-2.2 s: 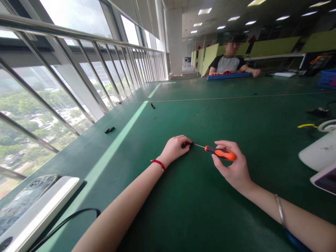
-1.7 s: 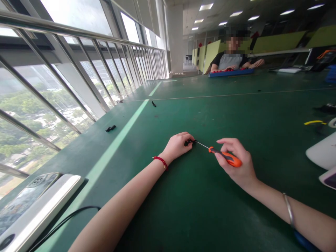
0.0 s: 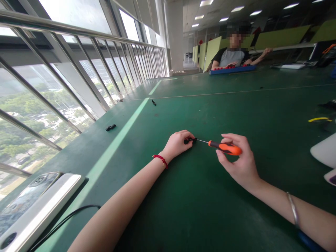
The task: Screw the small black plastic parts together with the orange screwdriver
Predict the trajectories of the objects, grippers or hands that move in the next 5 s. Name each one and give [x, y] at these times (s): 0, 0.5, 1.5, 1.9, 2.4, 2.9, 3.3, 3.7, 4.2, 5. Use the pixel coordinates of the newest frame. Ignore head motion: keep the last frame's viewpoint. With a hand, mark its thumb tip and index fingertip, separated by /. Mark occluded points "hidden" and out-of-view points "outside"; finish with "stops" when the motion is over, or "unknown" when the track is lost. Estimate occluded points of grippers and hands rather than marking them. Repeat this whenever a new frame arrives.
right hand: [218, 151]/[222, 138] [215, 151]/[217, 143] [216, 152]/[220, 140] [216, 151]/[218, 141] [214, 153]/[215, 147] [216, 152]/[217, 145] [215, 152]/[217, 147] [215, 151]/[217, 146] [217, 151]/[221, 140] [215, 152]/[217, 143]

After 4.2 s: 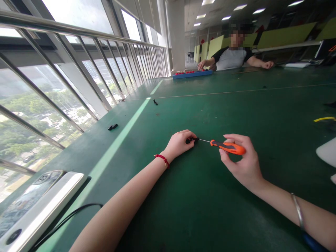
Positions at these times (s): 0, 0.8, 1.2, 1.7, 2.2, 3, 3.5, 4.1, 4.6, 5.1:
right hand: [219, 151]/[224, 139] [218, 152]/[219, 142] [218, 152]/[220, 142] [219, 151]/[223, 137] [217, 152]/[217, 146] [217, 152]/[217, 150] [218, 152]/[216, 150] [219, 152]/[218, 150] [219, 152]/[217, 151] [219, 152]/[219, 148]

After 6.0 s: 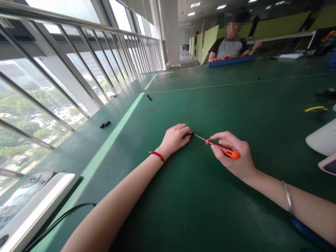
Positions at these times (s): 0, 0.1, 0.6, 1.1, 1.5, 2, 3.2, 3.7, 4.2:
right hand: [211, 147]/[212, 141] [213, 146]/[214, 139] [215, 145]/[219, 132] [212, 147]/[214, 136] [214, 146]/[217, 132] [213, 145]/[216, 136] [213, 145]/[219, 129] [212, 144]/[211, 138] [214, 143]/[215, 138]

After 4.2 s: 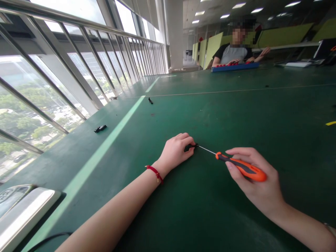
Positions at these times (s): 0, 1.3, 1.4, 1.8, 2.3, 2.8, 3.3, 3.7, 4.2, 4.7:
right hand: [227, 164]/[228, 158] [229, 163]/[234, 150] [228, 163]/[237, 145] [228, 165]/[236, 146] [228, 164]/[234, 146] [225, 165]/[228, 150] [225, 166]/[226, 159] [224, 167]/[226, 154] [227, 166]/[227, 160] [226, 165]/[228, 155]

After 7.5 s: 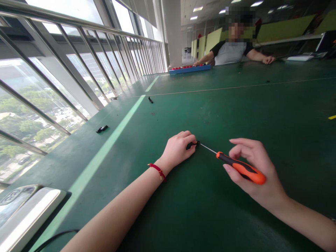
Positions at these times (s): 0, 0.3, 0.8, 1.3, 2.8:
orange and black screwdriver: [234, 163] [235, 156] [230, 163] [221, 158] [220, 159]
small black plastic part: [193, 144] [193, 144] [191, 143] [188, 140] [119, 138]
left hand: [193, 145]/[195, 146] [193, 146]/[195, 146] [192, 144]/[194, 144] [191, 141]/[192, 141] [126, 138]/[125, 138]
right hand: [225, 164]/[229, 147] [229, 161]/[236, 142] [224, 164]/[224, 146] [217, 164]/[212, 159] [216, 167]/[210, 162]

